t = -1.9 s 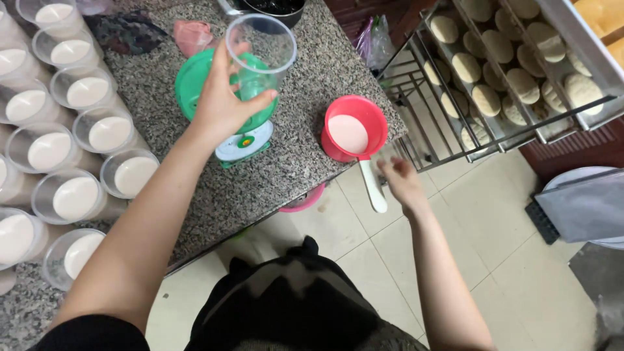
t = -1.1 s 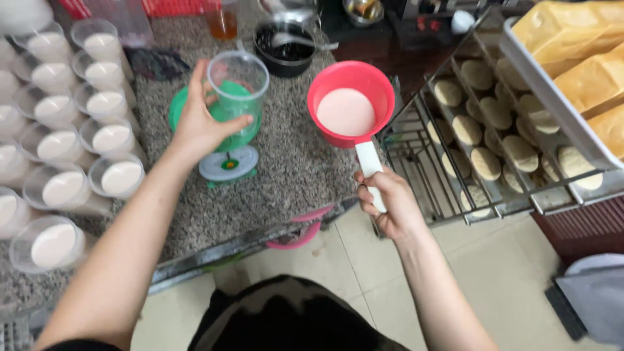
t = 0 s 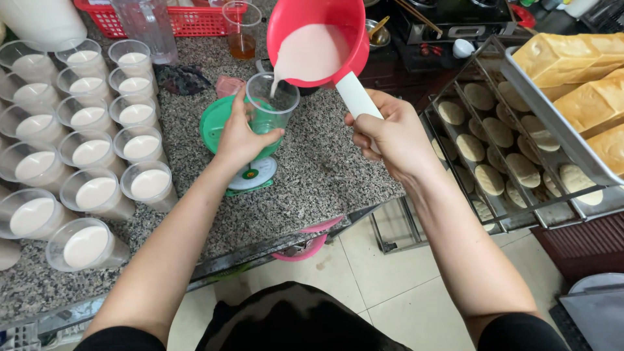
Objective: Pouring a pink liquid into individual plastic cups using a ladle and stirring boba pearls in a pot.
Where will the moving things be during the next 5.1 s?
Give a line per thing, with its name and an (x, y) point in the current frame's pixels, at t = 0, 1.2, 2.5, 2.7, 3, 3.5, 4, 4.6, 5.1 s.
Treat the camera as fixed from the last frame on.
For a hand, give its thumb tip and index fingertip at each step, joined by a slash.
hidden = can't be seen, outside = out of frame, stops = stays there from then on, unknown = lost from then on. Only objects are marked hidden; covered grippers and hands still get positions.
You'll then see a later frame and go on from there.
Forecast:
red ladle with white handle: (318, 44) (331, 57) (326, 63) (330, 64) (332, 65) (330, 66) (327, 69) (351, 71) (378, 101)
left hand: (282, 133)/(244, 84) (246, 129)/(225, 82) (242, 132)/(221, 91) (242, 133)/(220, 91) (241, 132)/(218, 91) (240, 133)/(217, 94) (238, 134)/(215, 95) (283, 136)/(233, 84) (277, 110)/(205, 47)
right hand: (356, 124)/(346, 102) (365, 121)/(354, 87) (361, 126)/(352, 88) (358, 124)/(353, 84) (358, 122)/(357, 84) (359, 122)/(356, 83) (355, 122)/(356, 85) (389, 141)/(378, 125) (404, 185)/(393, 159)

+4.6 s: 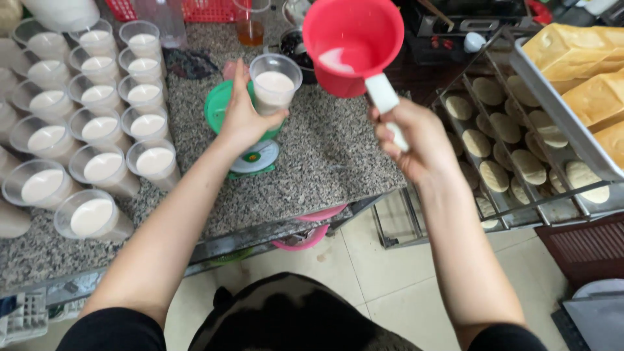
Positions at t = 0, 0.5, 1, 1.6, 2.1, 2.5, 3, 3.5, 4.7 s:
clear plastic cup: (274, 86) (267, 68) (159, 199) (151, 205) stops
red ladle with white handle: (353, 47) (379, 78) (316, 55) (197, 74) (135, 115) (137, 129) (136, 133) (92, 132) (118, 105)
left hand: (284, 114)/(236, 58) (278, 84)/(208, 14) (187, 203)/(104, 184) (179, 200)/(123, 214) (140, 250)/(85, 251) (116, 252)/(53, 245) (118, 252)/(59, 245) (120, 254)/(70, 248) (118, 255)/(81, 248)
right hand: (387, 117)/(377, 101) (400, 163)/(391, 137) (356, 159)/(345, 132) (265, 185)/(251, 142) (215, 201)/(198, 159) (211, 207)/(194, 168) (210, 209)/(191, 170) (185, 205)/(165, 171) (198, 165)/(180, 137)

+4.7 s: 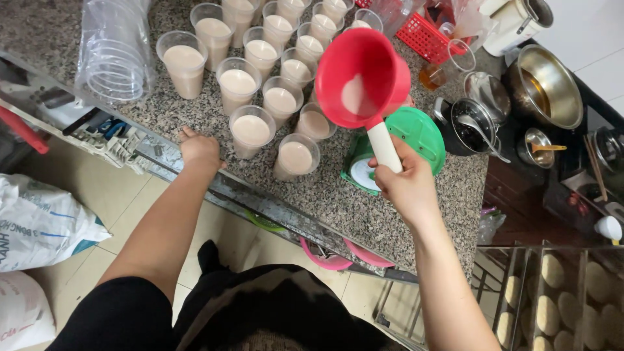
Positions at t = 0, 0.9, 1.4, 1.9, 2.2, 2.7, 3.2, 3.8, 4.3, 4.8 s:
red ladle with white handle: (362, 81) (357, 66) (324, 60) (294, 34) (264, 36) (252, 20) (198, 1) outside outside outside
left hand: (224, 167)/(204, 141) (221, 167)/(205, 141) (219, 168)/(205, 146) (218, 169)/(204, 150) (219, 169)/(207, 151) stops
right hand: (378, 169)/(378, 136) (371, 150)/(368, 130) (328, 137)/(340, 107) (310, 125)/(314, 92) (272, 122)/(280, 86) (271, 110)/(270, 85) (217, 92)/(222, 49) (246, 58)/(251, 33) (239, 51)/(247, 23) (279, 64)/(285, 39)

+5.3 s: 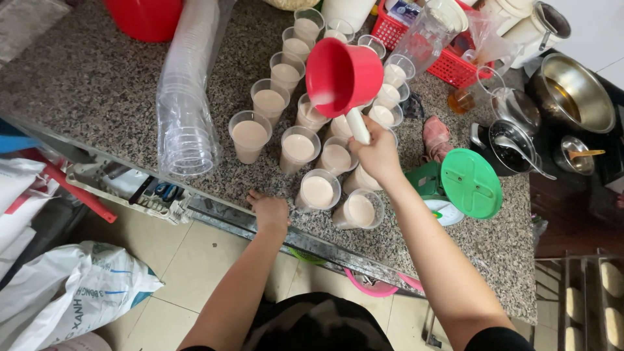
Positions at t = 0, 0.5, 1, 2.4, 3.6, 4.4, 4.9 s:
red ladle with white handle: (343, 78) (402, 93) (408, 95) outside hidden hidden hidden
right hand: (350, 139)/(355, 115) (396, 152)/(401, 126) (397, 168)/(403, 132) outside unknown

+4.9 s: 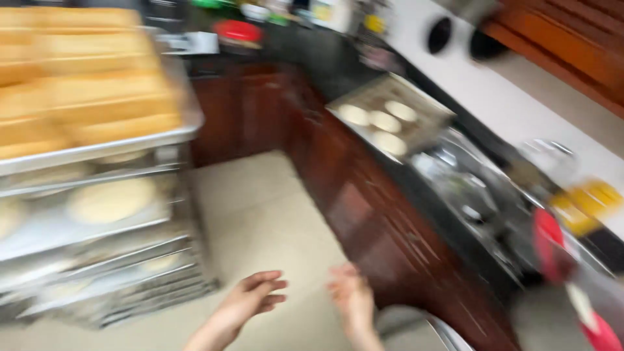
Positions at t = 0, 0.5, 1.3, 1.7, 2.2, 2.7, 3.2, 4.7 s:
left hand: (268, 281)/(277, 274) outside unknown
right hand: (348, 273)/(343, 272) outside unknown

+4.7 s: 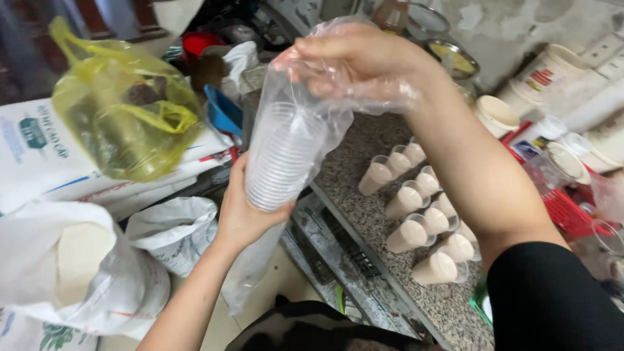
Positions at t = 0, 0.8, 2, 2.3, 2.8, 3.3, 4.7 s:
stack of cups in clear plastic sleeve: (281, 175) (168, 172) (159, 192) (169, 189) (171, 207) (140, 213) (183, 33)
yellow plastic bag: (125, 112) (125, 112) (125, 112) (125, 112) (125, 112) (125, 112) (133, 95)
left hand: (291, 205)/(253, 151) (216, 202)/(155, 162) (211, 222)/(156, 174) (222, 222)/(173, 170) (231, 239)/(193, 181) (215, 237)/(200, 177) (167, 148)/(167, 147)
right hand: (302, 43)/(281, 62) (187, 158)/(197, 70) (239, 134)/(218, 121) (189, 137)/(176, 124) (238, 230)/(225, 231) (231, 224)/(223, 215) (235, 89)/(229, 90)

